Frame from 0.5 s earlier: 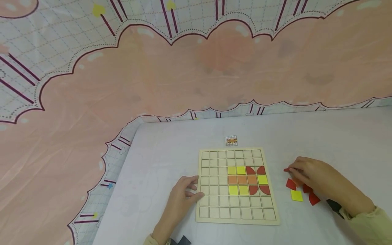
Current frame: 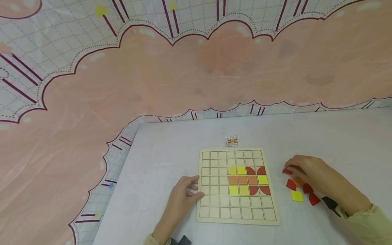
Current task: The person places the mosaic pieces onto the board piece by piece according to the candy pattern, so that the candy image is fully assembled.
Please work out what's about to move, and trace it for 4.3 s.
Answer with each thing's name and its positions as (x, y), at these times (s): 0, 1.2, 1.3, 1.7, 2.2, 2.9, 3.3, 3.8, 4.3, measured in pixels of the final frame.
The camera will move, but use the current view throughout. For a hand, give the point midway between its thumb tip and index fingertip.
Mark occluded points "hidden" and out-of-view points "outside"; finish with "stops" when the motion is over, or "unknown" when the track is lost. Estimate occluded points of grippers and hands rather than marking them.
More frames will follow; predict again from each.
red quarter-circle tile: (287, 171) (255, 167) (249, 169) (241, 170) (233, 170) (227, 172) (224, 171) stops
right hand: (281, 173) (249, 170) (246, 170) (238, 171) (229, 170) (222, 171) (219, 171) stops

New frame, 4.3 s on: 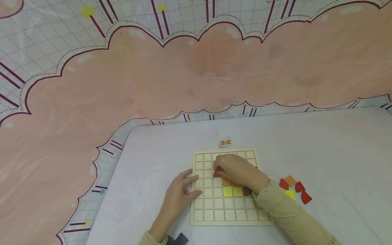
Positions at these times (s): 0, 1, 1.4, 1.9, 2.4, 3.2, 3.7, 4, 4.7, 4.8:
right hand: (212, 175) (214, 174) (222, 171) (235, 174) (247, 175) (264, 179) (271, 184) (273, 186) stops

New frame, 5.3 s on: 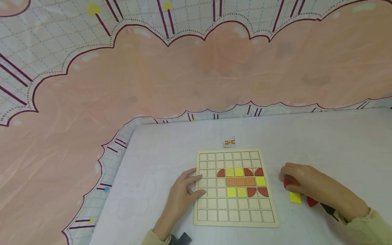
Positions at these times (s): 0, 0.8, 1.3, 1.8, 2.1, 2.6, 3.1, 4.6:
red quarter-circle tile: (287, 183) (277, 185) (263, 180) (252, 175) (242, 174) (232, 172) (222, 168) (211, 174)
right hand: (278, 187) (268, 186) (256, 180) (242, 177) (235, 175) (226, 172) (214, 170) (204, 173)

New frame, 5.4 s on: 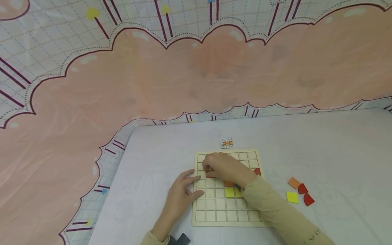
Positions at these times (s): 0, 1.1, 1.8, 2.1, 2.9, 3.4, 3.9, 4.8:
right hand: (202, 176) (224, 168) (242, 174) (250, 176) (269, 183) (276, 185) (283, 185) (283, 185)

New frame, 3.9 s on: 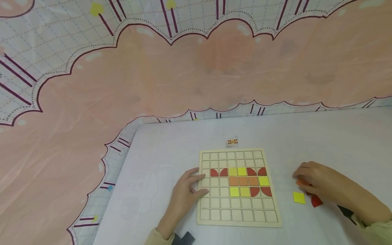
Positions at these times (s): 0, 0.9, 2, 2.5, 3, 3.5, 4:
orange square tile: (301, 182) (301, 181) (291, 180) (281, 178) (270, 176) (257, 175) (247, 175)
right hand: (290, 185) (290, 185) (282, 183) (272, 178) (261, 178) (249, 176) (240, 175)

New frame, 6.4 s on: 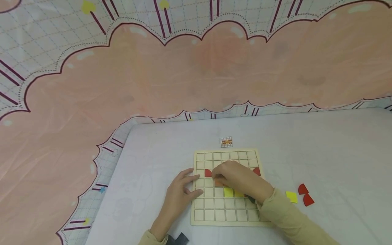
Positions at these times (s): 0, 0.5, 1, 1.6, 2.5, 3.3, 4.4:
right hand: (211, 183) (210, 183) (210, 184) (222, 182) (247, 184) (269, 190) (283, 200)

